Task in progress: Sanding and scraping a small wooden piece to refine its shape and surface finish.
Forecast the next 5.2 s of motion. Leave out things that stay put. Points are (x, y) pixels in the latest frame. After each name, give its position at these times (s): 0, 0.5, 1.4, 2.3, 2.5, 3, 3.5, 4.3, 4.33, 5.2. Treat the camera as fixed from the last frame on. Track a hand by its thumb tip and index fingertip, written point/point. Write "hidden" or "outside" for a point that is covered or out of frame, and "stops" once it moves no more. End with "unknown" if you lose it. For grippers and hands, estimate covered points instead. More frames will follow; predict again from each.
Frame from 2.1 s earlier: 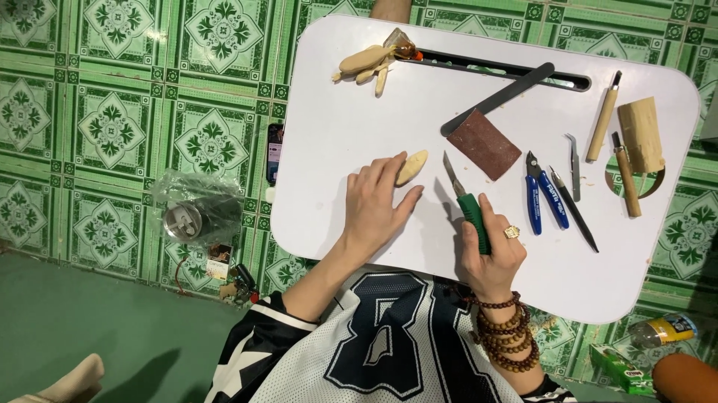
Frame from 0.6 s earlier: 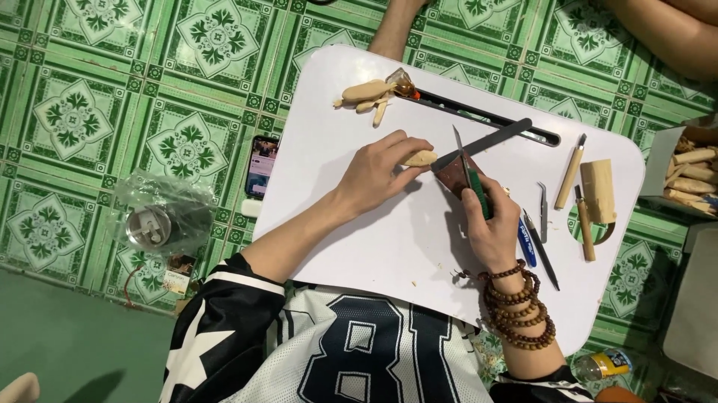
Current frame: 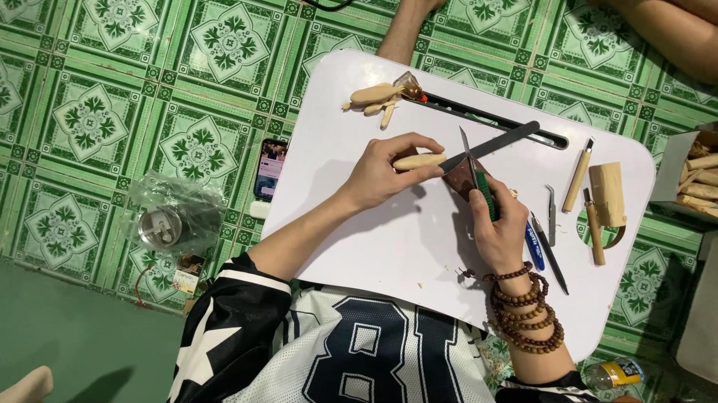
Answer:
oval carved wooden piece: (418, 161) (420, 152) (424, 147) (428, 145) (430, 148) (430, 147) (431, 148) (435, 143) (435, 142) (431, 148)
green-handled utility knife: (480, 181) (478, 180) (480, 181) (480, 179) (482, 179) (481, 178) (482, 179) (499, 183) stops
left hand: (437, 171)/(440, 150) (433, 167)/(444, 146) (422, 155)/(448, 138) (434, 162)/(447, 129) (436, 164)/(448, 130) (437, 161)/(451, 131) (434, 165)/(436, 134) (438, 157)/(444, 131) (437, 156)/(444, 130) (427, 159)/(434, 132)
right hand: (476, 190)/(473, 178) (475, 190)/(474, 178) (472, 190)/(478, 162) (474, 188)/(481, 159) (474, 188)/(481, 159) (473, 187)/(481, 158) (474, 187)/(481, 158) (489, 193)/(493, 166) stops

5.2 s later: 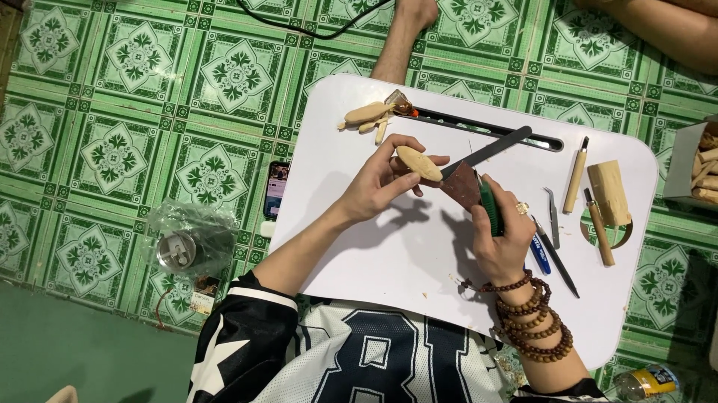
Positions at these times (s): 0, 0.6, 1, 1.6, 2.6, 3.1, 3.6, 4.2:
oval carved wooden piece: (418, 163) (414, 161) (412, 159) (423, 156) (457, 197) (446, 210) (446, 219) (450, 224)
reddish-brown sandpaper: (462, 186) (462, 186) (462, 186) (462, 186) (462, 186) (440, 223) stops
left hand: (416, 173)/(419, 148) (412, 166)/(418, 154) (403, 153)/(424, 157) (408, 155)/(433, 151) (457, 212)/(450, 190) (430, 219)/(438, 201) (427, 231)/(432, 203) (428, 231)/(432, 206)
right hand: (475, 201)/(481, 175) (473, 204)/(483, 181) (475, 202)/(482, 180) (470, 198)/(474, 183) (466, 202)/(466, 180) (452, 216)/(453, 206) (455, 226)/(453, 217) (454, 230)/(455, 223)

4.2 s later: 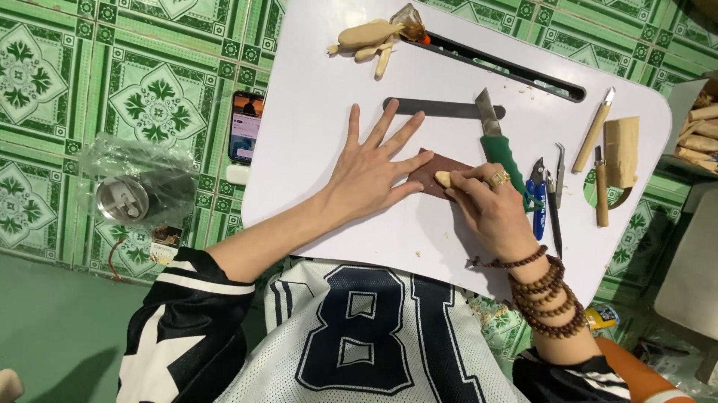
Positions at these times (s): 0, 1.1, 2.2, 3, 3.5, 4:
oval carved wooden piece: (445, 179) (436, 174) (434, 172) (438, 169) (443, 174) (437, 158)
right hand: (449, 186)/(451, 178) (439, 182)/(443, 176) (438, 181)/(441, 172) (440, 180)/(444, 174) (444, 182)/(447, 180) (439, 167)/(442, 162)

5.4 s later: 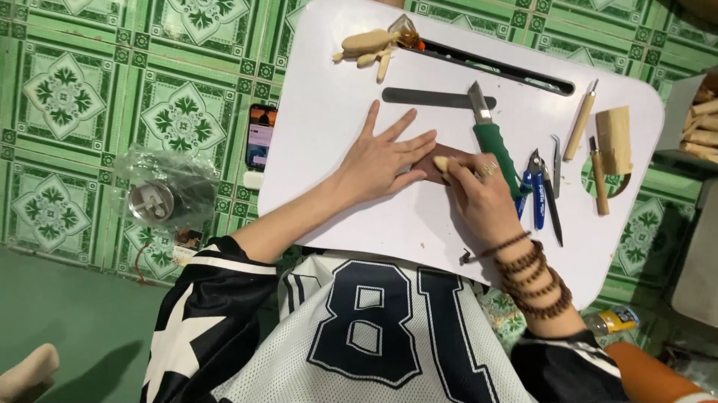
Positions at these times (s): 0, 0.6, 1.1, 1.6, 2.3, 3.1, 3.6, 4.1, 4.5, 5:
oval carved wooden piece: (442, 163) (449, 170) (452, 173) (439, 160) (482, 183) (440, 161) (443, 165) (440, 166) stops
reddish-brown sandpaper: (438, 163) (442, 165) (443, 164) (434, 165) (449, 173) (436, 167) stops
right hand: (445, 171)/(448, 167) (454, 177)/(455, 176) (455, 181)/(458, 177) (441, 165)/(444, 160) (498, 182)/(483, 173) (444, 172)/(442, 155) (451, 176)/(443, 160) (452, 177)/(441, 158) (447, 173)/(436, 156) (445, 175)/(439, 158)

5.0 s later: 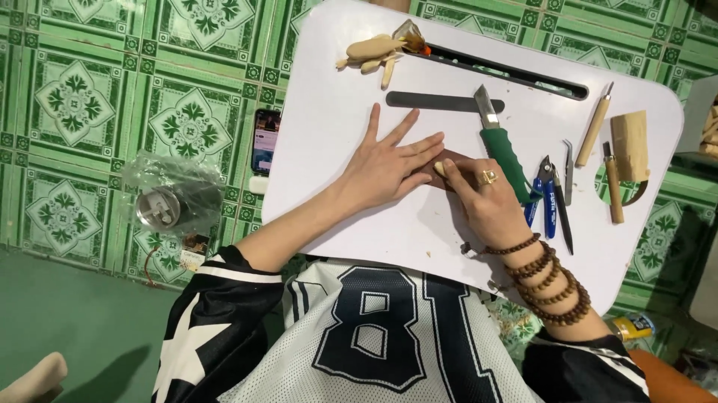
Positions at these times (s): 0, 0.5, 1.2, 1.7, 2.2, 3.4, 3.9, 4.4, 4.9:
oval carved wooden piece: (440, 168) (450, 177) (454, 179) (439, 165) (436, 164) (439, 164) (450, 172) (442, 168) (440, 169)
right hand: (450, 179)/(443, 162) (464, 186)/(454, 170) (469, 188)/(457, 169) (448, 176)/(441, 158) (447, 175)/(440, 158) (444, 172)/(439, 159) (453, 185)/(452, 168) (451, 179)/(444, 161) (450, 179)/(442, 161)

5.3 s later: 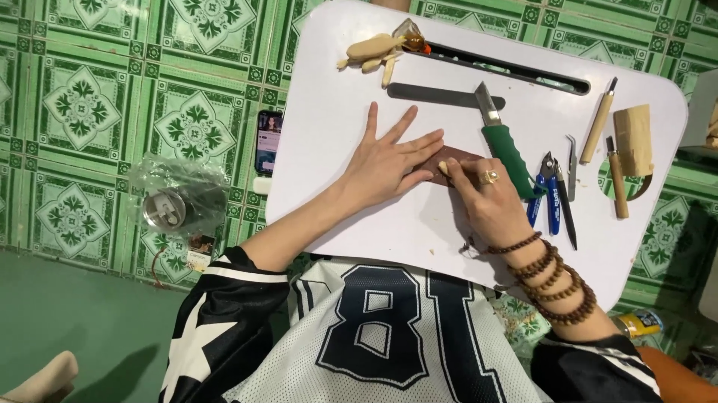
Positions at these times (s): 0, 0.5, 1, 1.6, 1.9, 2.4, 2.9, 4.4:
oval carved wooden piece: (444, 168) (452, 172) (487, 186) (479, 192) (471, 187) (466, 190) (463, 190) (438, 157)
left hand: (433, 176)/(438, 144) (433, 175)/(439, 145) (430, 178)/(442, 145) (374, 351)/(342, 363) (366, 296)/(349, 313) (368, 274)/(369, 286) (345, 269)/(354, 278) (432, 173)/(436, 141)
right hand: (458, 178)/(447, 160) (464, 180)/(457, 167) (497, 192)/(487, 169) (498, 196)/(474, 180) (496, 193)/(474, 172) (487, 199)/(473, 173) (481, 201)/(467, 176) (452, 176)/(439, 152)

